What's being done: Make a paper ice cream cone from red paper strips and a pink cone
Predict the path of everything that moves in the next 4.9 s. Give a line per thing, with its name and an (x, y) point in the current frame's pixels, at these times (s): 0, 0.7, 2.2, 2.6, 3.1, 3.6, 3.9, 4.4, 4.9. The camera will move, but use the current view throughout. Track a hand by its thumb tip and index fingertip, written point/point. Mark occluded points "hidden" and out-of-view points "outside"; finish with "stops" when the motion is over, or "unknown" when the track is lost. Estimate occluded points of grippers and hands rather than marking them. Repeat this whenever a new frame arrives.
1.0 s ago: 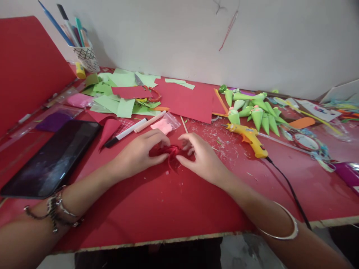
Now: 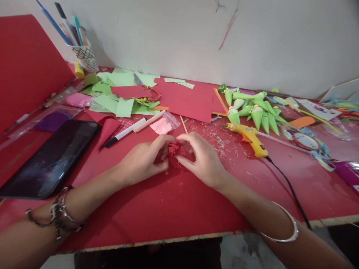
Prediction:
left hand: (163, 159)/(172, 146) (164, 156)/(166, 156) (166, 155)/(165, 155) (163, 146)/(169, 144) (167, 149)/(171, 149) (168, 153)/(172, 154) (169, 152)/(170, 155) (170, 153)/(173, 152) (164, 147)/(168, 147)
right hand: (178, 154)/(176, 140) (177, 154)/(174, 142) (177, 155)/(172, 147) (176, 153)/(178, 153) (177, 153)/(178, 156) (178, 153)/(179, 159) (177, 154)/(178, 160) (178, 153)/(179, 156) (184, 148)/(177, 149)

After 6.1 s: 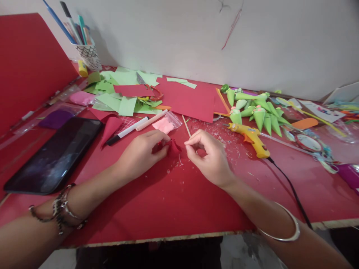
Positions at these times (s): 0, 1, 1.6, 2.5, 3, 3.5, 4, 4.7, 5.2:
left hand: (166, 147)/(169, 148) (168, 151)/(167, 154) (173, 152)/(171, 157) (167, 145)/(166, 151) (91, 144)/(77, 120) (160, 148)/(160, 121) (174, 164)/(178, 136) (168, 159)/(177, 140) (166, 156)/(174, 136)
right hand: (189, 147)/(188, 149) (179, 158)/(177, 155) (182, 150)/(179, 150) (194, 138)/(190, 143) (190, 144)/(187, 144) (190, 142)/(189, 146) (189, 143)/(190, 151) (180, 155)/(174, 144) (179, 154)/(174, 139)

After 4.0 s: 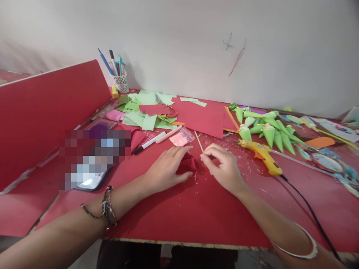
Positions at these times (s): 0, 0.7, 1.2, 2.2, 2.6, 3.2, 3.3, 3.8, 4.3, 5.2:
red paper strip swirl: (188, 164) (188, 161) (188, 159) (193, 166) (194, 170) (191, 168) (191, 166) (189, 167) (186, 172) (188, 164)
left hand: (191, 173)/(194, 148) (185, 168)/(193, 152) (183, 165)/(190, 148) (189, 166)/(188, 168) (188, 168)/(188, 172) (184, 164)/(187, 166) (183, 163)/(186, 164) (179, 160)/(187, 162) (181, 163)/(187, 162) (179, 153)/(182, 156)
right hand: (204, 155)/(205, 162) (196, 165)/(191, 155) (195, 165)/(191, 151) (196, 161)/(192, 158) (199, 158)/(191, 161) (204, 152)/(202, 155) (206, 151)/(200, 153) (198, 162)/(193, 157) (194, 169)/(191, 166) (195, 166)/(192, 162)

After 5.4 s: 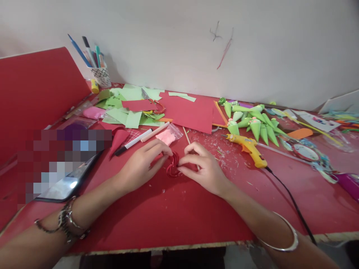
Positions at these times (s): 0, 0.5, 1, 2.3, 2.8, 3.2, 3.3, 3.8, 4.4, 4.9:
red paper strip swirl: (173, 165) (176, 158) (174, 157) (181, 163) (168, 164) (166, 166) stops
pink checked paper cone: (132, 134) (132, 134) (132, 134) (132, 134) (136, 135) (139, 134) (142, 135) (142, 130) (141, 123) (145, 132)
yellow hot glue gun: (248, 147) (248, 147) (248, 147) (248, 147) (248, 147) (248, 147) (248, 147) (247, 143) (248, 138) (246, 116)
left hand: (166, 157)/(170, 158) (174, 169)/(173, 154) (173, 167)/(171, 156) (136, 130)/(127, 131) (134, 138)/(126, 132) (144, 140)/(131, 133) (145, 140)/(134, 133) (138, 132)/(137, 130) (154, 124)/(150, 133) (159, 139)/(152, 140)
right hand: (180, 166)/(179, 167) (184, 163)/(183, 165) (185, 161)/(184, 162) (177, 172)/(173, 158) (178, 170)/(173, 157) (179, 167)/(175, 155) (186, 158)/(182, 150) (248, 148)/(251, 148) (253, 142)/(252, 147) (241, 125)/(242, 124)

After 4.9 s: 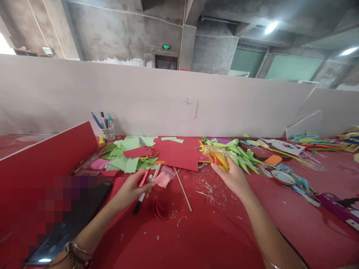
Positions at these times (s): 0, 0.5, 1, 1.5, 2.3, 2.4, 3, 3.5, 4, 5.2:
pink checked paper cone: (144, 179) (146, 183) (148, 184) (152, 186) (151, 184) (151, 184) (154, 187) (155, 185) stops
yellow hot glue gun: (217, 155) (191, 165) (188, 170) (188, 169) (187, 169) (187, 169) (188, 168) (188, 169) (188, 173) (187, 173)
left hand: (155, 182)/(149, 184) (157, 186)/(148, 195) (154, 187)/(143, 197) (158, 189)/(147, 198) (156, 188)/(146, 198) (155, 188)/(147, 197) (158, 194)/(154, 189) (158, 195)/(153, 190) (155, 195)/(153, 188) (155, 191)/(152, 185)
right hand: (215, 163)/(218, 162) (189, 180)/(197, 167) (190, 184)/(196, 167) (192, 181)/(196, 166) (194, 179)/(195, 168) (194, 179)/(195, 168) (196, 178)/(197, 167) (194, 179)/(198, 168) (192, 182)/(198, 171) (199, 181)/(196, 174)

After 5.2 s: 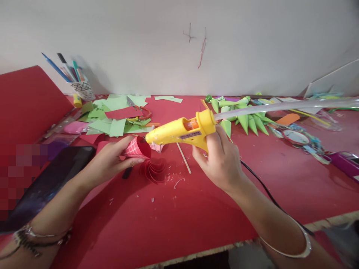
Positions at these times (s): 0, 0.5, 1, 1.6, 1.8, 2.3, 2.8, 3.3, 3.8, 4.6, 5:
pink checked paper cone: (137, 149) (135, 147) (133, 146) (132, 146) (131, 147) (130, 146) (130, 148) (127, 155) (130, 151) (127, 148) (122, 148)
yellow hot glue gun: (184, 132) (183, 133) (181, 133) (181, 133) (181, 134) (181, 133) (181, 133) (178, 138) (178, 137) (176, 136) (173, 139)
left hand: (142, 157)/(139, 150) (141, 156)/(136, 150) (139, 155)/(129, 152) (140, 155)/(127, 150) (136, 152)/(129, 148) (128, 147)/(125, 145) (127, 146)/(127, 143) (129, 146)/(129, 146) (132, 146)/(126, 146) (124, 142)/(123, 145) (118, 139)/(119, 138)
right hand: (200, 143)/(196, 133) (200, 144)/(197, 134) (199, 143)/(196, 135) (200, 143)/(197, 135) (200, 143)/(197, 135) (201, 144)/(197, 137) (199, 145)/(197, 140) (179, 155)/(191, 134) (176, 160)/(194, 138) (180, 159)/(193, 136) (185, 156)/(191, 140)

